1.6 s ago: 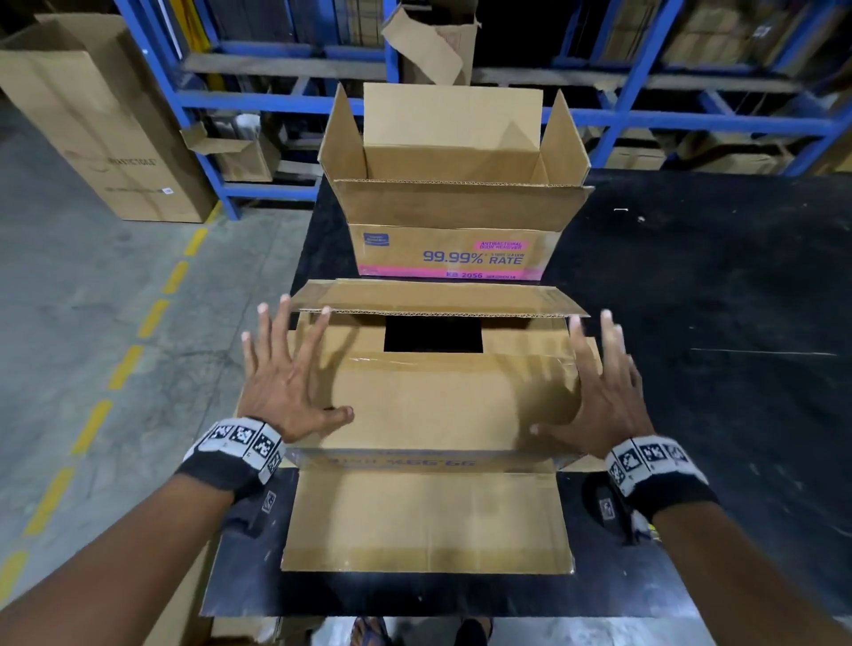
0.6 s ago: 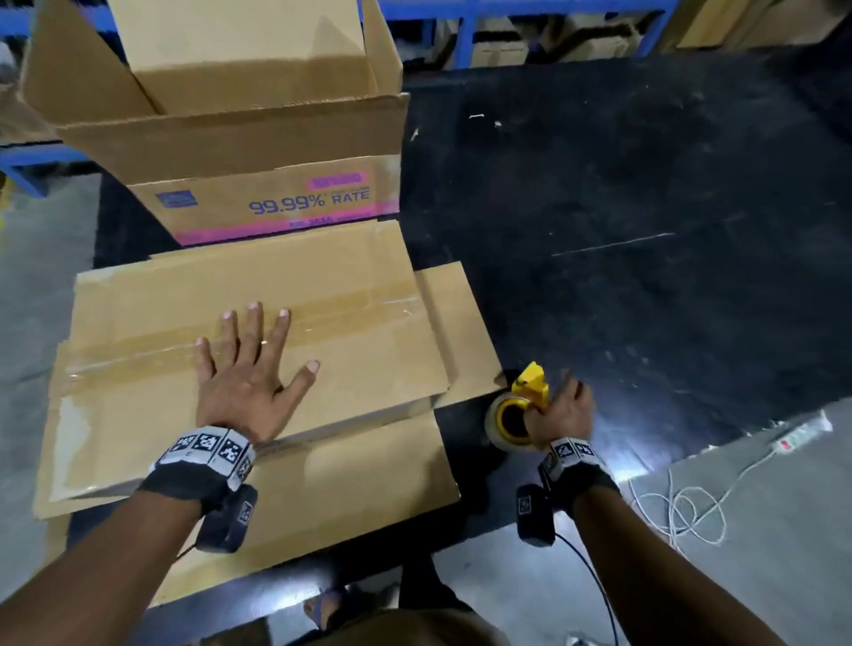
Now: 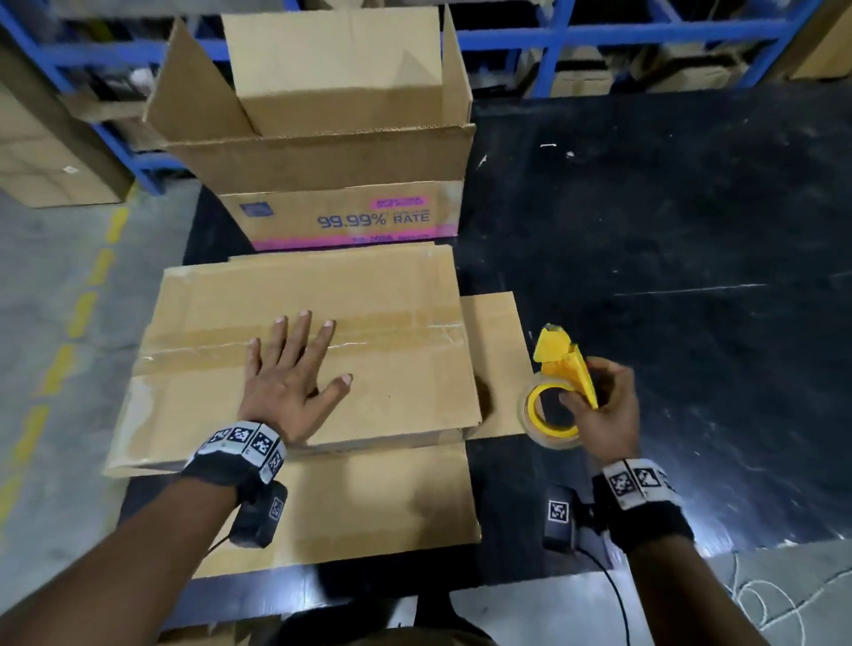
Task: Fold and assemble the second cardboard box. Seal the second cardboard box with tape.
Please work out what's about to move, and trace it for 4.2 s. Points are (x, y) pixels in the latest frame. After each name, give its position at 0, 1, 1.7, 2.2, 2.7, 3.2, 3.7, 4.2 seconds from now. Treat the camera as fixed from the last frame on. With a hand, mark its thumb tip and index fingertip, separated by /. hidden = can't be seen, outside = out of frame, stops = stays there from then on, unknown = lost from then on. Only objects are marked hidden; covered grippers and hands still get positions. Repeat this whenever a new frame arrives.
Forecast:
cardboard box with gray stripe: (306, 373) (273, 379) (273, 379) (273, 379) (273, 379) (273, 379) (268, 381) (291, 374)
yellow tape dispenser: (559, 389) (189, 295) (129, 295) (133, 311) (123, 309) (128, 313) (142, 311) (330, 287)
left hand: (345, 376)/(329, 320) (205, 318)/(195, 285) (93, 326)/(69, 304) (110, 351)/(95, 335) (122, 346)/(103, 329) (154, 361)/(146, 345) (183, 381)/(179, 314) (181, 380)/(181, 312)
right hand: (560, 398)/(585, 369) (250, 339)/(253, 286) (210, 336)/(201, 262) (215, 350)/(184, 291) (217, 344)/(173, 289) (213, 343)/(179, 291) (221, 344)/(188, 291) (392, 328)/(352, 266)

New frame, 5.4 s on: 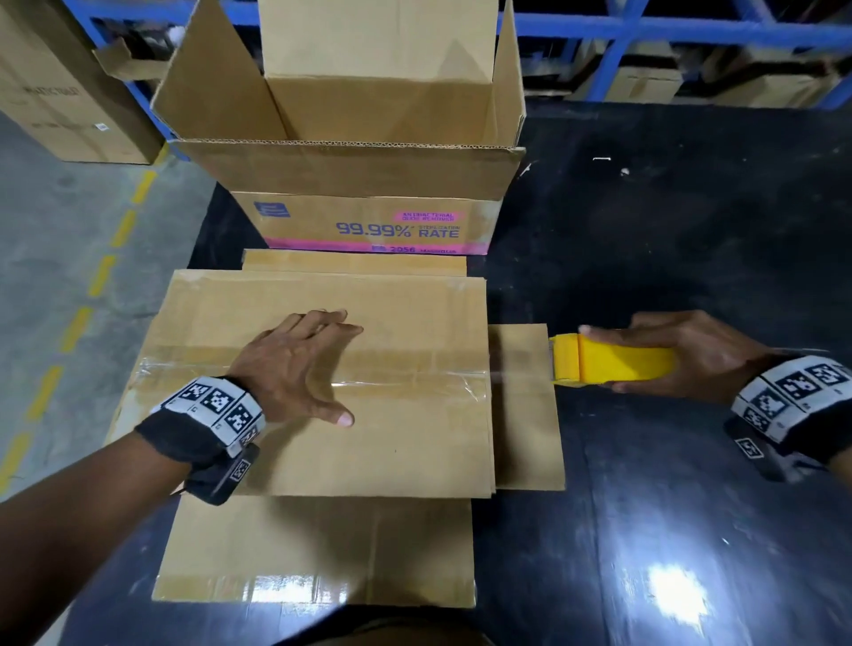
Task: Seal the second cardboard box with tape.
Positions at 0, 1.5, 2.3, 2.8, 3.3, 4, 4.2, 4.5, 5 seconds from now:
cardboard box with gray stripe: (326, 406) (329, 401) (329, 401) (329, 401) (329, 401) (329, 401) (329, 401) (329, 401) (305, 402)
yellow tape dispenser: (612, 361) (478, 330) (481, 359) (475, 363) (483, 355) (478, 349) (476, 352) (475, 356) (474, 409)
left hand: (357, 422)/(363, 324) (432, 250)/(455, 244) (462, 290)/(480, 271) (470, 252)/(483, 233) (472, 256)/(478, 235) (467, 267)/(473, 247) (469, 276)/(469, 257) (454, 288)/(463, 257) (422, 417)/(446, 315)
right hand: (618, 396)/(582, 323) (447, 356)/(511, 307) (449, 378)/(521, 339) (439, 390)/(495, 332) (453, 373)/(503, 326) (451, 364)/(497, 323) (450, 367)/(495, 326) (451, 369)/(495, 328) (449, 424)/(499, 374)

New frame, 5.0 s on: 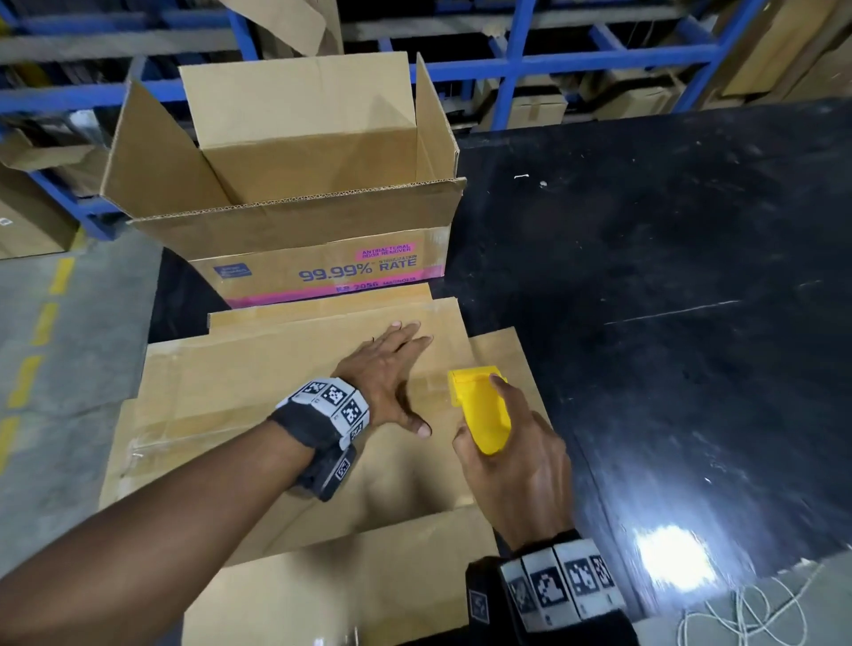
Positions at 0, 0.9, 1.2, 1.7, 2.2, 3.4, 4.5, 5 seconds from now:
cardboard box with gray stripe: (313, 446) (320, 464) (322, 459) (313, 466) (332, 457) (357, 447) (357, 447) (354, 455)
yellow tape dispenser: (481, 408) (511, 570) (518, 633) (385, 438) (259, 411) (178, 475) (206, 468) (201, 473)
left hand: (428, 433)/(427, 335) (425, 430)/(427, 333) (426, 427)/(428, 332) (304, 421)/(295, 365) (210, 496)/(188, 439) (202, 316)/(206, 292) (237, 345)/(240, 339) (232, 368)/(242, 350)
right hand: (462, 427)/(494, 372) (491, 595)/(518, 522) outside/(505, 611) (365, 472)/(408, 399) (246, 443)/(278, 373) (154, 513)/(198, 420) (179, 498)/(223, 421) (178, 501)/(222, 425)

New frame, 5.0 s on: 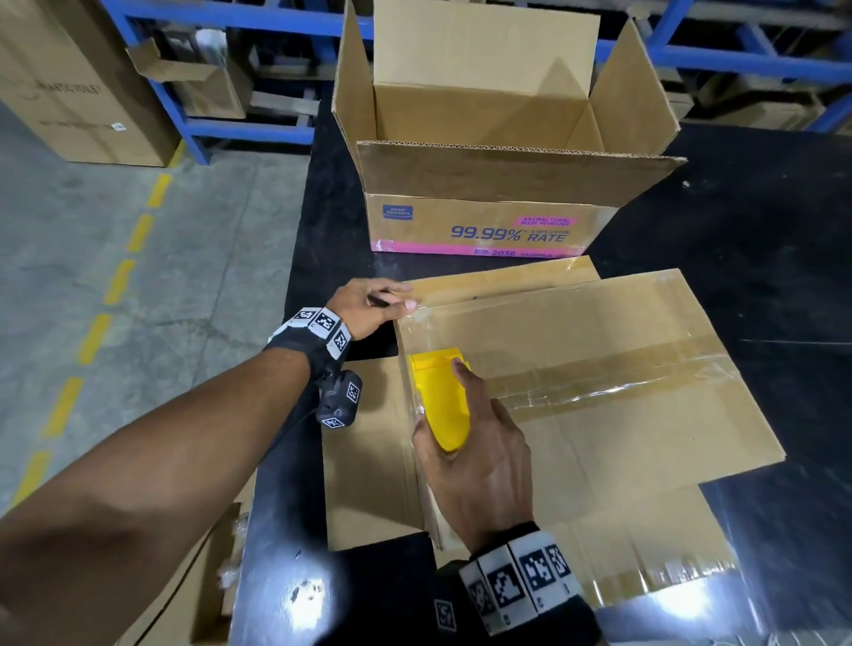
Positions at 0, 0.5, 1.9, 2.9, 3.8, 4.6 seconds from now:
cardboard box with gray stripe: (559, 413) hidden hidden (562, 433) (537, 413) (636, 428)
yellow tape dispenser: (441, 397) hidden hidden (688, 612) (775, 447) (783, 505)

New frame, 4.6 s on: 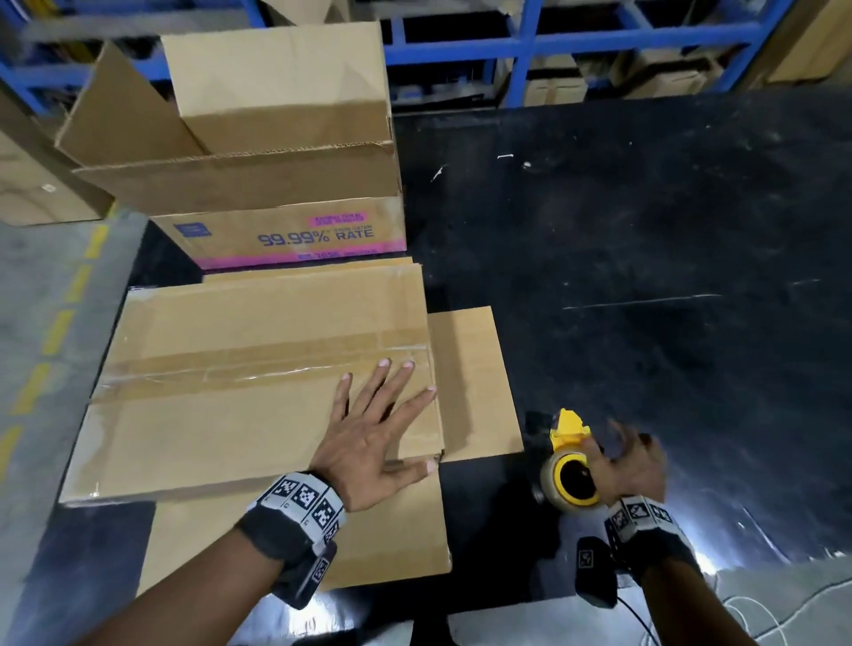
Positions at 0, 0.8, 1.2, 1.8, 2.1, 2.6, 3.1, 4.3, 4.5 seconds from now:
cardboard box with gray stripe: (273, 400) (282, 390) (277, 391) (189, 429) outside outside outside (227, 369) (226, 371)
left hand: (437, 462)/(434, 386) (182, 312)/(145, 273) (189, 313)/(171, 292) (20, 332)/outside outside outside outside (91, 474)/(34, 434) (95, 479)/outside
right hand: (582, 438)/(605, 425) (337, 304)/(387, 253) (326, 306)/(389, 275) (275, 325)/(350, 249) (176, 430)/(299, 323) outside/(284, 408) (195, 591)/(305, 429) (397, 436)/(413, 407) (403, 440)/(447, 381)

